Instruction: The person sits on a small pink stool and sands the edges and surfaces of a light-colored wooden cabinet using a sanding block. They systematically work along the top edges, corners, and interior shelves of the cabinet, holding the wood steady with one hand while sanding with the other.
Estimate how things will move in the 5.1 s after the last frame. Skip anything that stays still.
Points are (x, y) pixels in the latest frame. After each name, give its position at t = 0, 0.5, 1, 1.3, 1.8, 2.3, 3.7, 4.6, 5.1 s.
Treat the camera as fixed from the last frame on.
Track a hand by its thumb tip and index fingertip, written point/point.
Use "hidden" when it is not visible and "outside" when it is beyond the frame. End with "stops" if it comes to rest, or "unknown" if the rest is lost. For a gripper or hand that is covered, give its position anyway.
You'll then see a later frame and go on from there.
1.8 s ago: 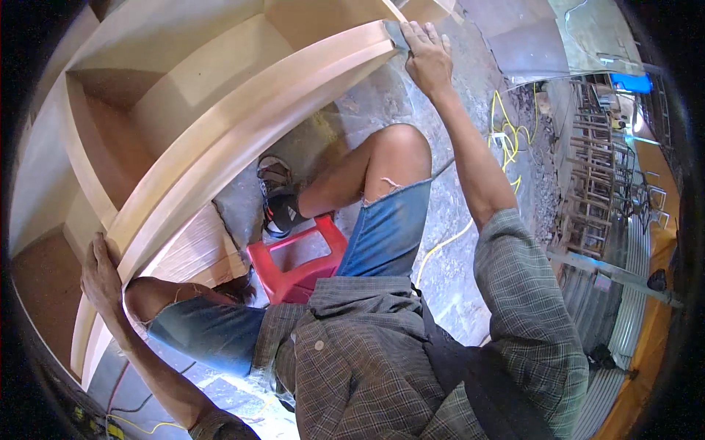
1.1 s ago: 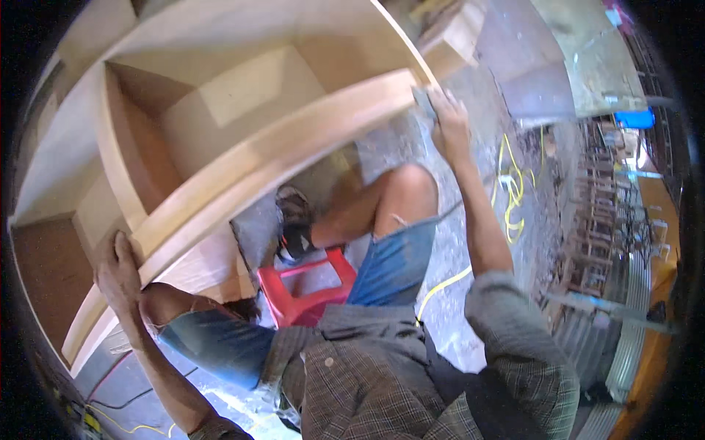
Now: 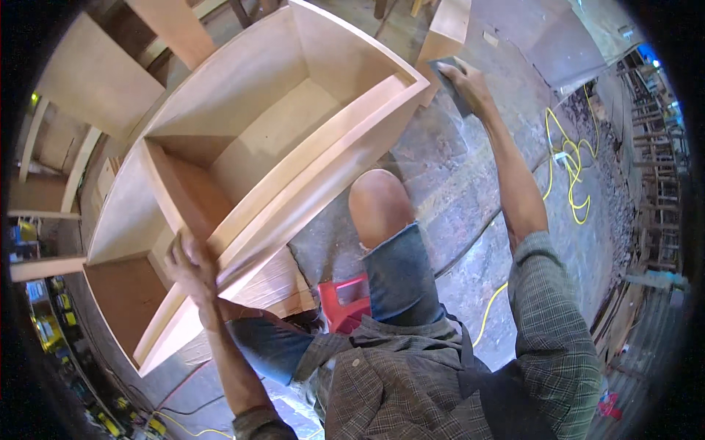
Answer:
gray-green sanding pad: (452, 84) (393, 45) (318, 5) (328, 11) (317, 8) hidden (345, 30) (307, 10) (306, 10)
left hand: (197, 239)/(181, 229) (366, 165)/(351, 123) (361, 165)/(356, 119) (359, 164)/(354, 119) (360, 163)/(355, 119) (352, 164)/(346, 122) (371, 148)/(345, 113) (378, 147)/(349, 113) (382, 149)/(355, 112)
right hand: (443, 74)/(445, 67) (371, 39)/(393, 32) outside (306, 11)/(331, 4) outside/(312, 3) (388, 66)/(395, 61) (325, 22)/(348, 16) (287, 4)/(312, 1) (285, 1)/(301, 1)

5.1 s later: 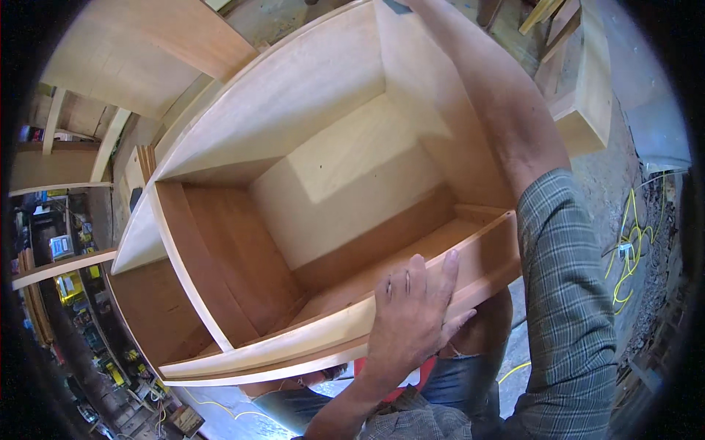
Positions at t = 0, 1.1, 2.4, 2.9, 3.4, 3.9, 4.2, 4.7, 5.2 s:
gray-green sanding pad: (397, 5) (546, 238) (502, 108) (572, 271) (547, 200) (458, 50) (423, 18) (397, 7) (446, 39)
left hand: (466, 314)/(451, 255) (457, 295)/(437, 241) (460, 296)/(444, 240) (457, 296)/(438, 242) (456, 296)/(439, 241) (460, 302)/(440, 246) (460, 309)/(439, 250) (459, 313)/(441, 252) (463, 309)/(443, 248)
right hand: outside (537, 218)/(536, 208) (488, 94)/(509, 85) (561, 259)/(568, 241) (532, 189)/(550, 165) (431, 36)/(466, 27) (393, 2)/(426, 2) outside (413, 29)/(443, 20)

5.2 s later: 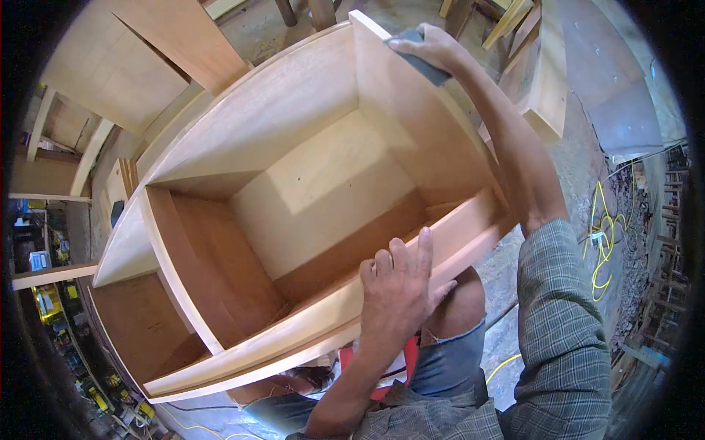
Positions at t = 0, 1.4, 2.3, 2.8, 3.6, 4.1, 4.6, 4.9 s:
gray-green sanding pad: (420, 57) (569, 42) (519, 96) (489, 108) (453, 198) (416, 269) (484, 237) (494, 226)
left hand: (448, 289)/(424, 231) (364, 290)/(334, 268) (364, 280)/(336, 263) (326, 342)/(311, 323) (202, 352)/(190, 342) (194, 329)/(184, 320) stops
right hand: (392, 49)/(417, 40) (487, 52)/(481, 49) (529, 97)/(533, 80) (521, 108)/(527, 97) (467, 223)/(454, 208) (422, 276)/(396, 268) (475, 245)/(457, 233) (499, 227)/(484, 213)

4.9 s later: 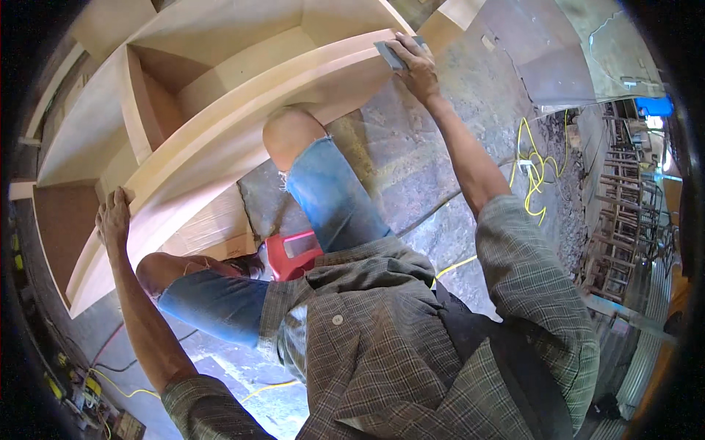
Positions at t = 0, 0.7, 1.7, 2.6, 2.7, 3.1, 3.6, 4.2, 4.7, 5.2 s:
gray-green sanding pad: (397, 53) (392, 57) (209, 150) (197, 164) (168, 186) (160, 207) (237, 140) (266, 150) (440, 88) (320, 99)
left hand: (121, 200)/(115, 191) (119, 204)/(115, 191) (107, 204)/(100, 198) (94, 230)/(94, 232) (91, 229)/(93, 232) (90, 233)/(91, 235) (90, 241)/(84, 236) (169, 170)/(147, 175) (215, 140)/(200, 109) (110, 328)/(104, 323)
right hand: (401, 56)/(386, 40) (395, 65)/(383, 48) (220, 160)/(193, 146) (218, 160)/(176, 159) (186, 181)/(151, 182) (170, 205)/(141, 211) (257, 138)/(223, 131) (292, 164)/(273, 153) (442, 85)/(425, 76) (326, 85)/(302, 82)

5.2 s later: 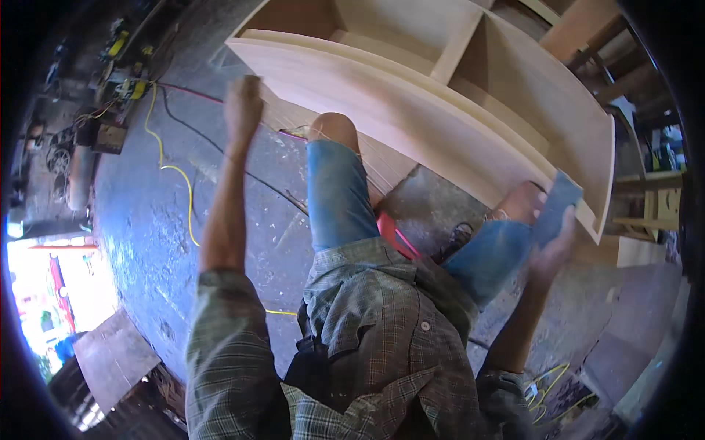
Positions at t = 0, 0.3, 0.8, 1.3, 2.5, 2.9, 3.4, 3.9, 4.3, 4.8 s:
gray-green sanding pad: (556, 209) (452, 132) (387, 164) (271, 163) (261, 80) (239, 90) (254, 69) (259, 56) (243, 67) (252, 55)
small pink plastic stool: (394, 236) (394, 236) (394, 236) (394, 236) (352, 234) (327, 223) stops
left hand: (261, 85)/(262, 78) (447, 166)/(451, 134) (390, 166)/(394, 150) (274, 153)/(273, 142) (264, 70)/(260, 71) (243, 80)/(242, 79) (251, 57)/(249, 59) (249, 46)/(247, 50) (233, 62)/(237, 60) (222, 48)/(213, 50)
right hand: (570, 209)/(559, 190) (459, 149)/(457, 128) (408, 170)/(399, 140) (361, 141)/(346, 123) (314, 244)/(323, 247) (299, 181)/(303, 182) (326, 63)/(329, 57) (311, 46)/(302, 27) (269, 60)/(236, 53) (279, 49)/(252, 47)

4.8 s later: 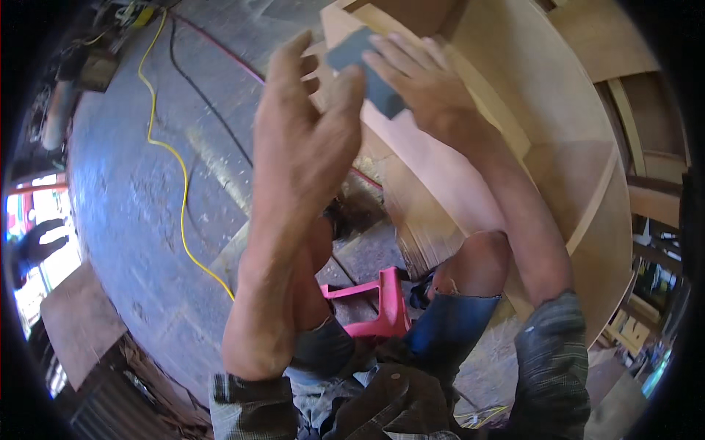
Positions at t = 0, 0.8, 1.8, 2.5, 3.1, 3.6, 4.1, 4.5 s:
gray-green sanding pad: (369, 71) (345, 48) (463, 181) (497, 233) (510, 247) (489, 248) (506, 248) (472, 183)
left hand: (356, 69)/(308, 39) (370, 89)/(322, 49) (389, 106)/(396, 69) (375, 116)/(427, 91) (379, 120)/(430, 92) (384, 119)/(422, 88) (384, 125)/(423, 90) (386, 113)/(407, 76)
right hand: (421, 90)/(377, 58) (384, 60)/(351, 29) (481, 190)/(468, 155) (510, 248)/(503, 222) (525, 261)/(520, 239) (508, 259)/(499, 235) (521, 256)/(512, 235) (492, 199)/(478, 168)

